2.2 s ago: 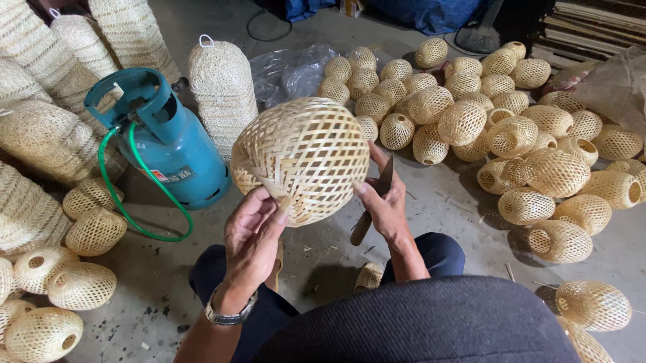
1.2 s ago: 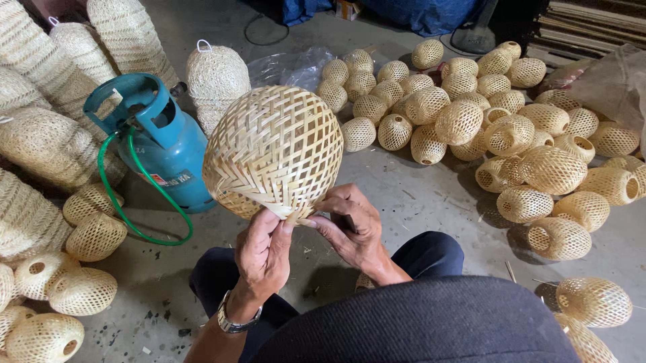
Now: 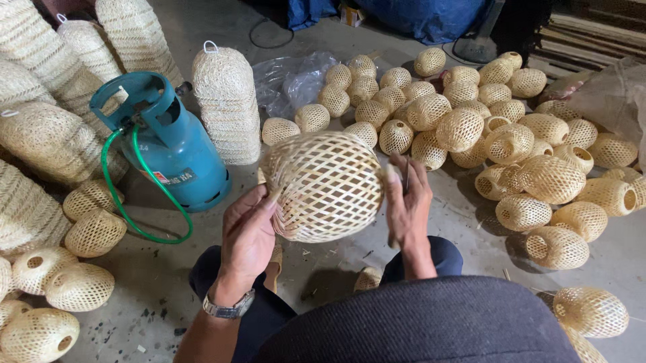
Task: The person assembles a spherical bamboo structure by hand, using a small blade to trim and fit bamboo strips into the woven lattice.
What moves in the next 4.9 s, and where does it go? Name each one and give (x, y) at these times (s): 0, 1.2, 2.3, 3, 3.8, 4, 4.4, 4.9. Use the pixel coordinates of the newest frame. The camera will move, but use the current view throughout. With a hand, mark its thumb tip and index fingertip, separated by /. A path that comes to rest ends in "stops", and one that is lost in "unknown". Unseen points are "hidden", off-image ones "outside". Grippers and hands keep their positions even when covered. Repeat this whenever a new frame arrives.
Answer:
woven bamboo sphere: (323, 187) (314, 177) (293, 157) (297, 159) (310, 177) (308, 178) (303, 174) (289, 164)
wooden-handled knife: (397, 202) (377, 199) (349, 225) (363, 205) (382, 197) (381, 197) (366, 223) (366, 224)
left hand: (264, 202)/(272, 186) (282, 201)/(292, 189) (276, 197)/(276, 175) (282, 198)/(287, 196) (285, 212)/(283, 190) (290, 217)/(285, 191) (293, 220)/(285, 198) (299, 230)/(292, 206)
right hand: (390, 174)/(390, 159) (378, 154)/(363, 155) (323, 211)/(324, 192) (329, 198)/(332, 182) (359, 189)/(372, 142) (357, 191)/(368, 144) (331, 217)/(339, 205) (326, 226)/(332, 203)

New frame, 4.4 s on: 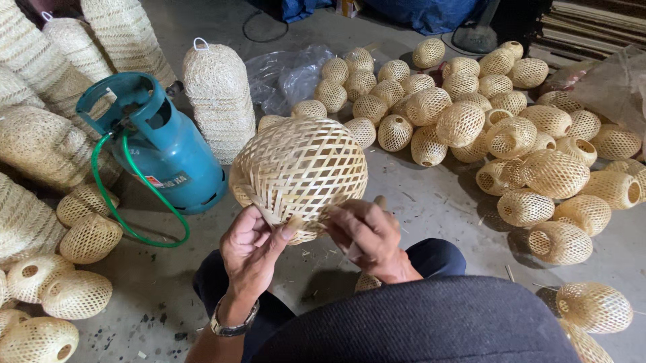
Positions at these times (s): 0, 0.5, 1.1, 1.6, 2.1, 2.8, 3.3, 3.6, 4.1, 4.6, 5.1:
woven bamboo sphere: (300, 179) (285, 170) (280, 171) (280, 171) (280, 171) (294, 179) (301, 185) (302, 184) (302, 185) (289, 181) (279, 178)
wooden-handled knife: (365, 230) (366, 231) (357, 232) (354, 233) (352, 233) (373, 227) (376, 213) (375, 210) (375, 209) (380, 213) (369, 220)
right hand: (330, 224)/(338, 211) (325, 233)/(330, 211) (318, 226)/(321, 212) (316, 220)/(321, 211) (316, 223)/(321, 209) (341, 204)/(356, 176) (353, 203)/(369, 153) (356, 192)/(363, 149) (357, 192)/(363, 149) (341, 208)/(363, 168) (325, 218)/(327, 196)

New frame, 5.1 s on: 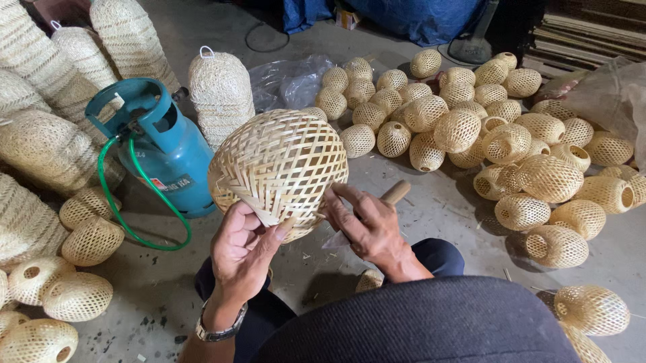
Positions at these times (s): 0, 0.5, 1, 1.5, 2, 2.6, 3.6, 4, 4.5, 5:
woven bamboo sphere: (279, 174) (285, 180) (272, 168) (259, 166) (249, 167) (248, 175) (258, 176) (243, 172) (249, 174) (253, 176)
wooden-handled knife: (365, 215) (358, 220) (360, 219) (357, 219) (355, 218) (341, 226) (340, 227) (341, 224) (336, 225) (334, 228)
left hand: (283, 227)/(272, 199) (282, 226)/(274, 195) (281, 228)/(269, 198) (276, 224)/(264, 195) (273, 225)/(260, 198) (265, 230)/(254, 206) (263, 232)/(250, 204) (269, 235)/(253, 210) (270, 234)/(255, 208) (260, 231)/(245, 200)
right hand: (323, 214)/(326, 192) (323, 212)/(324, 197) (323, 219)/(321, 199) (322, 227)/(310, 198) (321, 230)/(305, 200) (305, 225)/(298, 203) (303, 227)/(295, 211) (300, 229)/(298, 204) (304, 222)/(296, 202) (302, 223)/(285, 210)

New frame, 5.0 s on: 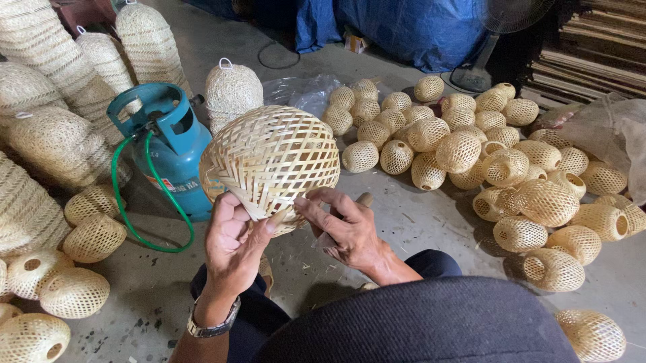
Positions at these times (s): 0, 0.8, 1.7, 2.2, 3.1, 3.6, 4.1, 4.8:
woven bamboo sphere: (270, 168) (269, 157) (278, 172) (272, 171) (278, 170) (292, 175) (288, 177) (282, 176)
wooden-handled knife: (343, 223) (348, 223) (344, 226) (344, 226) (349, 233) (364, 211) (352, 223) (347, 216)
left hand: (272, 221)/(260, 192) (279, 227)/(264, 200) (268, 211)/(265, 192) (270, 214)/(270, 191) (263, 206)/(264, 183) (274, 204)/(267, 184) (277, 202)/(278, 181) (276, 205)/(277, 181)
right hand: (312, 217)/(299, 202) (317, 226)/(309, 211) (307, 242)/(302, 208) (304, 245)/(301, 208) (323, 222)/(322, 204) (345, 195)/(354, 166) (308, 239)/(304, 213) (307, 239)/(299, 213)

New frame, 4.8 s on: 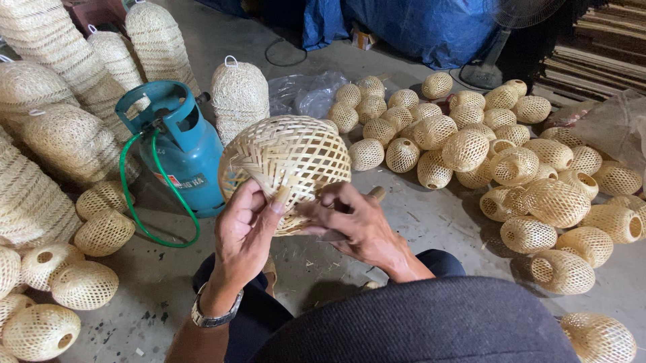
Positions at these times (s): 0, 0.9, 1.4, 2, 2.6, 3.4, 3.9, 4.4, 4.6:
woven bamboo sphere: (286, 174) (301, 181) (300, 180) (292, 180) (297, 179) (291, 174) (290, 176) (273, 166) (262, 160)
wooden-handled knife: (350, 215) (369, 208) (369, 207) (360, 219) (360, 223) (359, 222) (356, 224) (347, 227) (336, 223)
left hand: (279, 203)/(281, 179) (289, 211)/(281, 179) (288, 214)/(286, 181) (287, 211)/(287, 182) (288, 216)/(287, 180) (297, 227)/(293, 188) (300, 229)/(295, 186) (294, 220)/(283, 180) (298, 212)/(288, 185)
right hand: (310, 237)/(303, 211) (357, 188)/(355, 161) (355, 187)/(358, 160) (319, 237)/(312, 207) (313, 234)/(313, 211) (321, 240)/(313, 211) (323, 241)/(313, 212) (335, 234)/(329, 187) (327, 226)/(322, 186)

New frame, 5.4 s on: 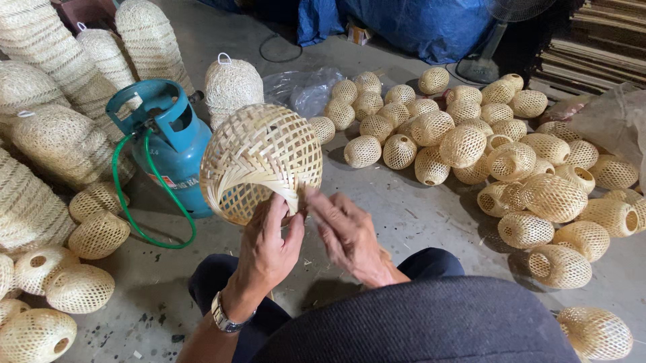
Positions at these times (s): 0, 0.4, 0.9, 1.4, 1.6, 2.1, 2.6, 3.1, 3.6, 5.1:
woven bamboo sphere: (261, 165) (269, 166) (282, 178) (272, 174) (274, 174) (275, 175) (283, 178) (276, 175) (273, 178) (299, 182)
wooden-handled knife: (333, 228) (382, 225) (376, 215) (378, 210) (381, 212) (364, 200) (369, 202) (357, 209) (395, 211) (376, 209)
left hand: (300, 215)/(286, 185) (288, 219)/(275, 190) (276, 236)/(265, 198) (287, 239)/(283, 216) (288, 238)/(283, 217) (287, 242)/(283, 219) (281, 241)/(277, 212) (283, 239)/(280, 214) (272, 240)/(267, 209) (276, 233)/(280, 205)
right hand: (315, 215)/(312, 189) (367, 178)/(365, 152) (352, 189)/(351, 153) (357, 179)/(355, 154) (357, 184)/(355, 156) (344, 194)/(346, 156) (349, 187)/(344, 159) (338, 206)/(337, 167) (355, 190)/(346, 166) (362, 184)/(351, 165)

